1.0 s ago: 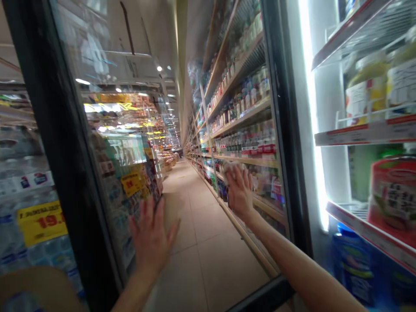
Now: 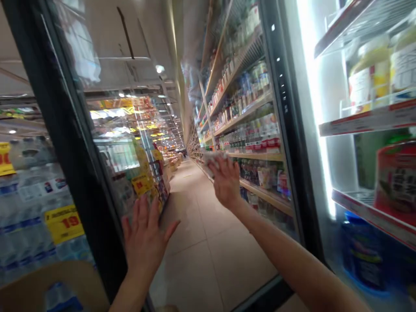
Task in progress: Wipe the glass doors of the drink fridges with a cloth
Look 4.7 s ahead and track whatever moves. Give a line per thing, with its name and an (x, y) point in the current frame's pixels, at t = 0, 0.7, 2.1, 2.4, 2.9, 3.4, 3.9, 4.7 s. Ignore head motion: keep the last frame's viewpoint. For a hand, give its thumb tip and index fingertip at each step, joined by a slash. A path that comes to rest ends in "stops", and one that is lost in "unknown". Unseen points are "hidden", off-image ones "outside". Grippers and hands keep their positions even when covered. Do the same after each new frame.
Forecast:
small whitish cloth: (216, 161) (181, 178) (150, 158) (170, 174) (188, 171) (215, 183) (181, 145) (140, 172)
left hand: (173, 218)/(154, 198) (169, 217)/(150, 196) (170, 176)/(168, 158) (178, 192)/(186, 177) (189, 184)/(197, 170) (211, 190)/(224, 179) (189, 163)/(195, 147) (153, 190)/(151, 172)
right hand: (212, 181)/(203, 166) (185, 197)/(173, 184) (223, 180)/(215, 166) (223, 180)/(216, 167) (224, 180)/(220, 165) (228, 180)/(227, 163) (228, 180)/(227, 163) (227, 180)/(223, 165)

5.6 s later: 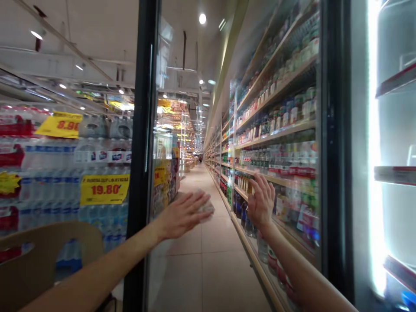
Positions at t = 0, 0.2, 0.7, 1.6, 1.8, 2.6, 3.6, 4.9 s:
small whitish cloth: (203, 205) (195, 183) (205, 209) (225, 182) (229, 187) (231, 187) (271, 195) (286, 211)
left hand: (196, 211)/(211, 203) (193, 202)/(204, 188) (202, 214)/(215, 203) (223, 192)/(231, 177) (227, 202)/(234, 185) (213, 205)/(210, 183) (213, 203)/(211, 184) (212, 202)/(211, 184)
right hand: (251, 194)/(249, 179) (250, 194)/(249, 180) (245, 194)/(243, 179) (245, 195)/(243, 179) (236, 202)/(233, 185) (233, 198)/(230, 185) (262, 203)/(258, 190) (274, 221)/(273, 205)

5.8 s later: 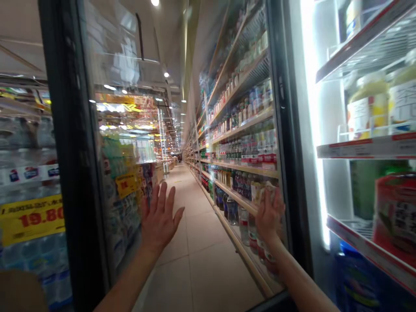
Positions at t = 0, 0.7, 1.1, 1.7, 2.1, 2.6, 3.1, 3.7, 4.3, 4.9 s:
small whitish cloth: (268, 194) (242, 181) (240, 173) (237, 161) (231, 150) (199, 169) (209, 185) (245, 192) (232, 202) (262, 160)
left hand: (179, 206)/(173, 188) (177, 206)/(172, 190) (176, 206)/(172, 190) (176, 207)/(172, 190) (158, 192)/(149, 173) (158, 194)/(148, 174) unknown
right hand: (257, 206)/(259, 191) (236, 189)/(230, 176) (233, 183)/(227, 170) (231, 173)/(229, 158) (223, 163)/(223, 148) (205, 180)/(196, 167) (215, 195)/(205, 184) (234, 207)/(234, 190) (230, 212)/(222, 199) (249, 169)/(251, 155)

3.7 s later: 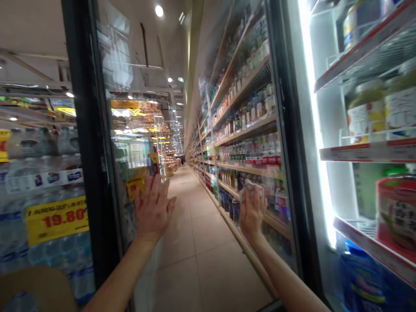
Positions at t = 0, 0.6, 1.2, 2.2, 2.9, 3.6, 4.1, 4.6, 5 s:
small whitish cloth: (252, 192) (240, 202) (267, 162) (201, 169) (184, 168) (264, 141) (233, 128) (217, 152) (215, 144)
left hand: (173, 197)/(168, 179) (172, 197)/(167, 179) (173, 197)/(167, 179) (168, 197)/(161, 179) (149, 186)/(138, 165) (173, 173)/(164, 152) (172, 174)/(165, 155) (174, 172)/(167, 156) (176, 174)/(169, 157)
right hand: (242, 207)/(242, 191) (238, 212)/(231, 199) (255, 170)/(256, 157) (204, 176)/(193, 166) (186, 181)/(174, 169) (252, 147)/(254, 135) (226, 143)/(224, 129) (217, 162)/(211, 150) (217, 156)/(208, 143)

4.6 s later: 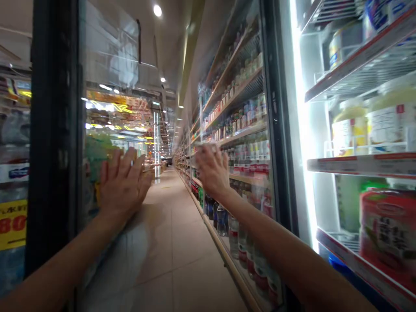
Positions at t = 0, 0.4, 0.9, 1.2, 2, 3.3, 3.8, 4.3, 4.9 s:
small whitish cloth: (205, 154) (203, 146) (169, 134) (154, 99) (180, 10) outside outside outside outside
left hand: (151, 174)/(144, 153) (154, 176)/(147, 155) (136, 143)/(139, 118) (119, 88)/(128, 63) outside (196, 4)/outside outside outside outside
right hand: (204, 166)/(198, 151) (205, 159)/(196, 144) (180, 139)/(164, 136) (168, 101)/(152, 94) (172, 20)/(164, 4) outside (201, 24)/(204, 0) (201, 28)/(203, 7) (201, 29)/(202, 9)

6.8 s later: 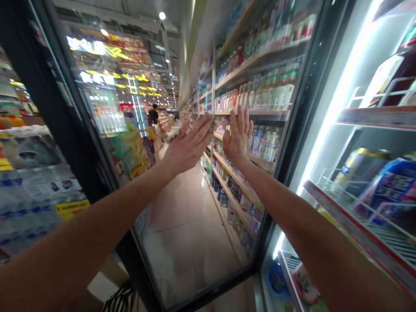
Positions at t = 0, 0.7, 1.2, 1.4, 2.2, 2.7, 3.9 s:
small whitish cloth: (202, 127) (155, 113) (197, 163) (169, 104) (162, 90) (157, 78) (279, 67)
left hand: (200, 131)/(205, 115) (168, 143)/(175, 122) (185, 167)/(199, 156) (181, 137)/(188, 118) unknown
right hand: (227, 131)/(231, 111) (227, 133)/(229, 114) (226, 132)/(227, 114) (227, 132)/(228, 114) (228, 132)/(228, 115) (227, 131)/(228, 111) (266, 80)/(274, 59)

